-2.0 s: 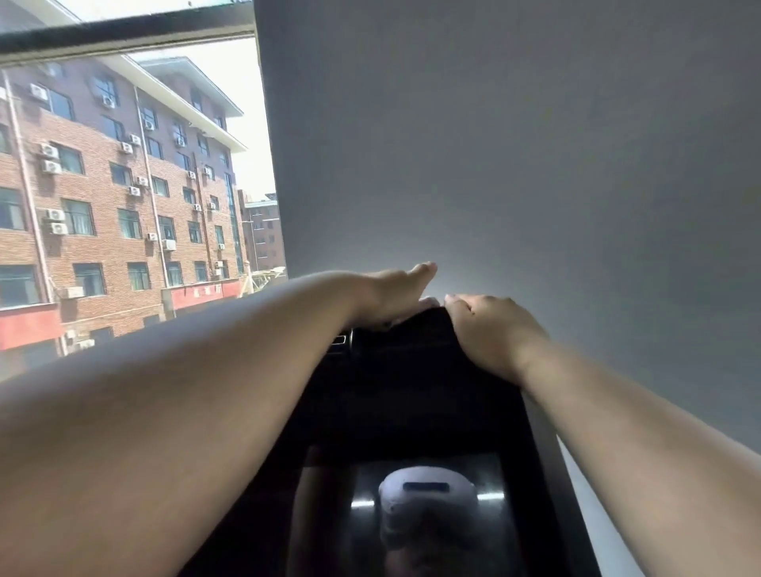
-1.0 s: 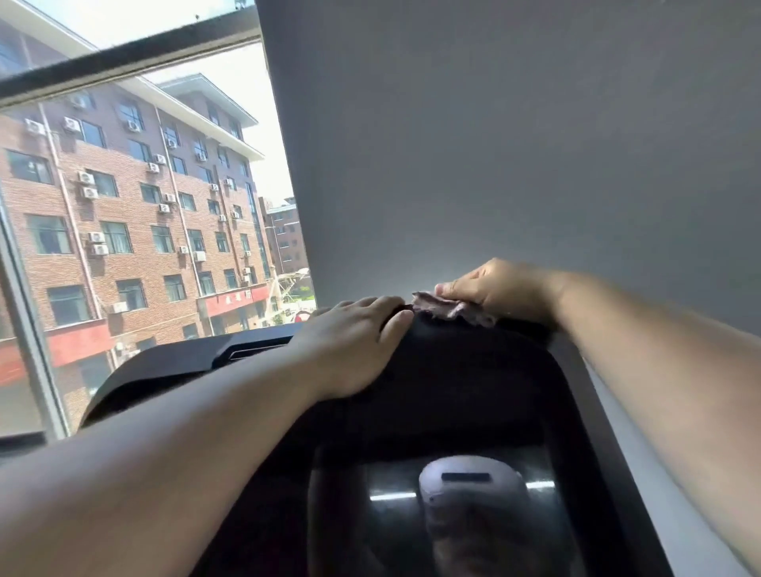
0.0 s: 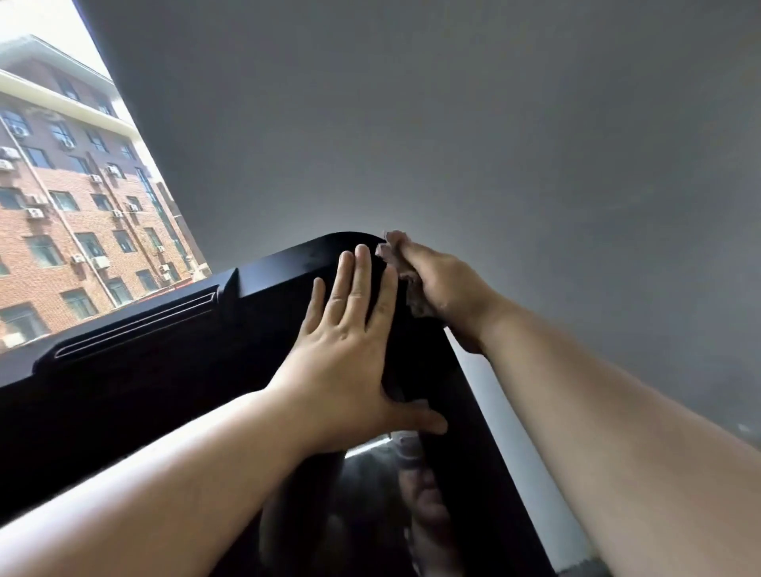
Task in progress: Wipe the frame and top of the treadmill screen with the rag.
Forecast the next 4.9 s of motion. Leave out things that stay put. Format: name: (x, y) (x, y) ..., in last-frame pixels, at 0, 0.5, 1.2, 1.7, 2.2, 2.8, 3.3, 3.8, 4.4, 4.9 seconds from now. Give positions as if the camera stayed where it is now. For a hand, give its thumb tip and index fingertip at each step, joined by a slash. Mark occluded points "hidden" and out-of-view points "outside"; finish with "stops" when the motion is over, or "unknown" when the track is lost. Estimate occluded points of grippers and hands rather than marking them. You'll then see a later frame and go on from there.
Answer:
pink and white rag: (407, 280) (486, 420) (508, 463) (472, 390) (492, 444) outside (532, 526) outside outside outside
left hand: (455, 418)/(385, 249) (467, 441)/(392, 261) (503, 500)/(410, 301) (510, 500)/(422, 321) outside/(447, 397) outside/(456, 422) outside/(495, 525) outside outside outside
right hand: (394, 231)/(368, 251) (474, 362)/(431, 380) (493, 404)/(446, 410) (463, 348)/(426, 378) (481, 390)/(446, 435) outside (509, 471)/(479, 511) outside outside outside

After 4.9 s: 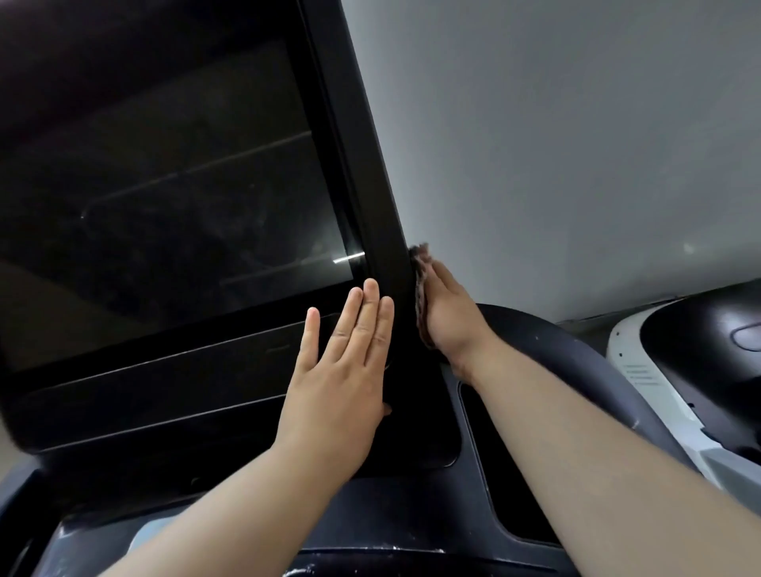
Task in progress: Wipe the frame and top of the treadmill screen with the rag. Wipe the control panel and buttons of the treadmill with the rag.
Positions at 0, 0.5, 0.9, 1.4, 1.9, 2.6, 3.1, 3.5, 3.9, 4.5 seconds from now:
pink and white rag: (421, 294) (443, 410) (442, 318) (485, 432) (211, 468) outside outside outside outside outside
left hand: (385, 411)/(376, 293) (396, 437)/(381, 310) (401, 428)/(384, 311) (409, 419)/(394, 317) (193, 429)/(211, 405) outside outside outside outside outside
right hand: (419, 258)/(397, 261) (434, 390)/(427, 362) (434, 319)/(429, 296) (488, 420)/(457, 402) (244, 433)/(194, 411) (37, 528)/outside outside outside outside/(202, 546) outside

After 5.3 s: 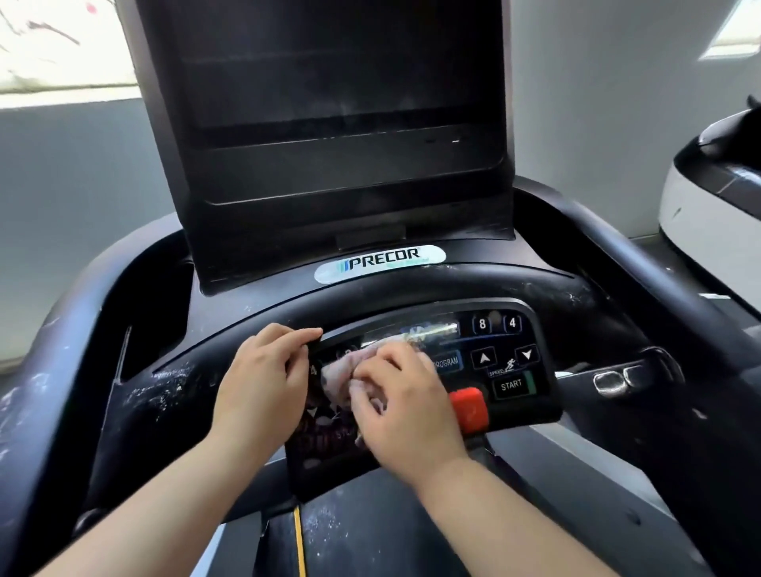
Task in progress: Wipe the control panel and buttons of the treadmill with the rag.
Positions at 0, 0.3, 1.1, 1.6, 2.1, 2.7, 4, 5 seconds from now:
pink and white rag: (352, 374) (463, 337) (308, 412) (418, 373) (489, 363) (503, 359) (477, 402) (321, 385)
left hand: (299, 342)/(321, 328) (283, 345)/(320, 330) (273, 347)/(312, 342) (402, 309)/(416, 301) (444, 303)/(459, 290) (443, 303)/(457, 290) (380, 324)/(397, 296) (227, 370)/(263, 351)
right hand: (360, 385)/(359, 382) (474, 332)/(469, 305) (321, 414)/(301, 393) (442, 376)/(412, 340) (517, 371)/(503, 324) (516, 370)/(519, 321) (473, 406)/(473, 389) (307, 418)/(306, 355)

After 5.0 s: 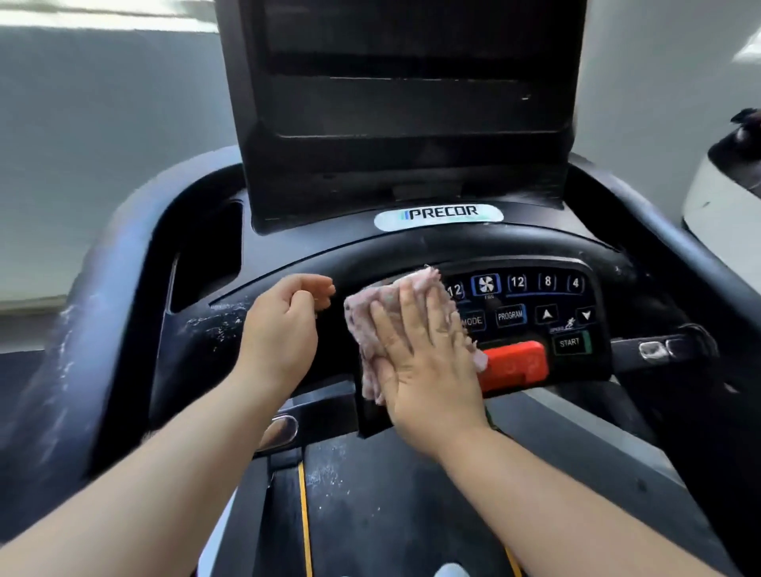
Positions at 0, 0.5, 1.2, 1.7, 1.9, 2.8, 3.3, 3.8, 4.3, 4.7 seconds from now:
pink and white rag: (392, 324) (386, 300) (384, 373) (409, 439) (412, 422) (494, 404) (501, 368) (461, 362) (581, 386) (558, 391)
left hand: (301, 300)/(336, 286) (290, 306)/(320, 302) (342, 294)/(370, 286) (388, 263)/(417, 255) (398, 268)/(425, 264) (467, 280)/(475, 248) (464, 254)/(479, 252) (496, 263)/(478, 262) (511, 257)/(494, 262) (512, 258)/(498, 249)
right hand: (376, 354)/(378, 293) (372, 329)/(374, 274) (382, 414)/(375, 366) (430, 414)/(441, 417) (425, 412)/(431, 404) (507, 392)/(521, 386) (455, 391)/(488, 351) (421, 398)/(423, 352) (558, 372)/(615, 361) (583, 373)/(587, 359)

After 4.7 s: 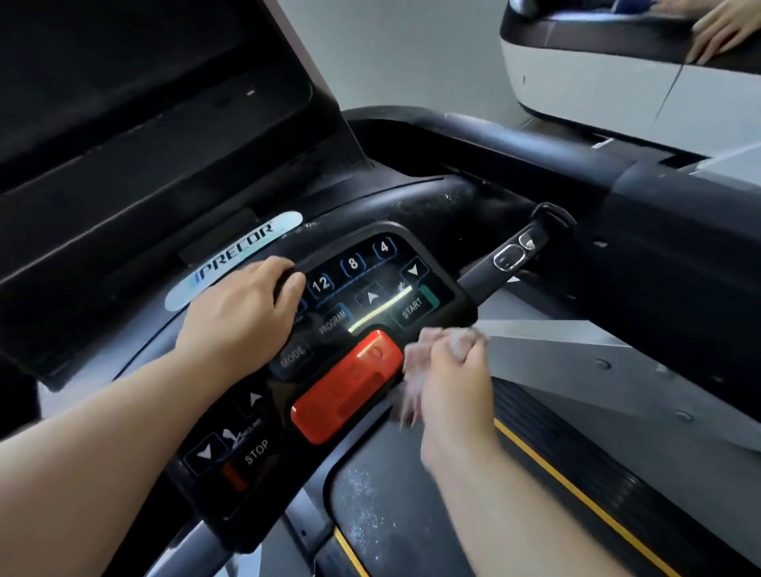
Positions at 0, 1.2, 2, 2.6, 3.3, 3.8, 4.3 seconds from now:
pink and white rag: (428, 362) (417, 243) (375, 229) (342, 245) (241, 303) (151, 406) (143, 400)
left hand: (297, 266)/(293, 259) (311, 238)/(295, 280) (352, 209)/(357, 226) (317, 247)/(338, 262) (234, 283)/(296, 282) (141, 394)/(179, 372) (120, 420)/(169, 386)
right hand: (438, 330)/(441, 311) (419, 225)/(406, 228) (414, 153)/(393, 149) (390, 223)/(380, 217) (361, 249)/(345, 221) (285, 294)/(266, 285) (278, 312)/(263, 277)

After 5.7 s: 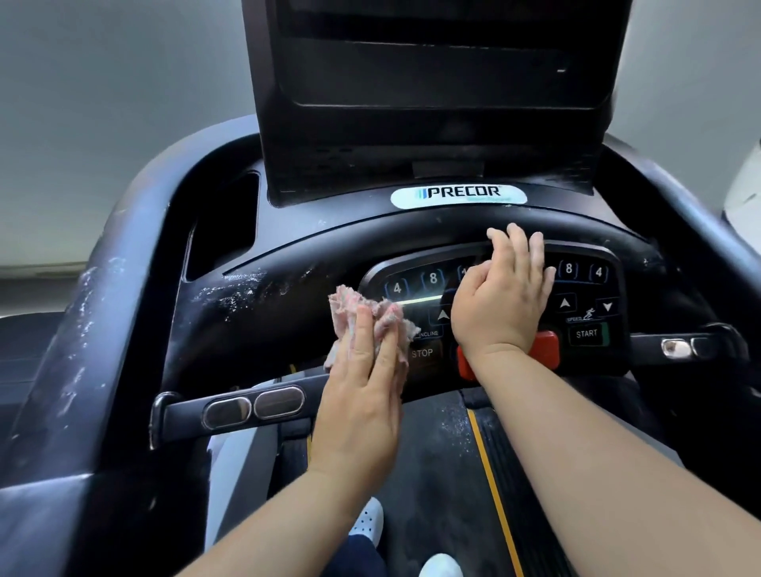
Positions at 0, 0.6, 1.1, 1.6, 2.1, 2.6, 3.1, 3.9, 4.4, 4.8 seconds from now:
pink and white rag: (369, 324) (354, 361) (536, 451) (542, 391) (576, 399) (469, 409) (400, 419) (620, 393) (632, 336) (647, 333)
left hand: (393, 370)/(391, 317) (344, 346)/(349, 362) (554, 398)/(558, 356) (495, 310)/(517, 275) (493, 308)/(517, 274) (492, 308)/(517, 273) (489, 308)/(515, 273) (581, 313)/(592, 296) (619, 286)/(618, 268) (618, 286)/(615, 272)
right hand: (491, 265)/(494, 232) (485, 286)/(489, 242) (579, 432)/(539, 404) (554, 372)/(559, 364) (591, 381)/(605, 419) (487, 384)/(502, 397) (430, 388)/(422, 405) (633, 383)/(646, 383) (651, 351)/(635, 317) (655, 346)/(625, 334)

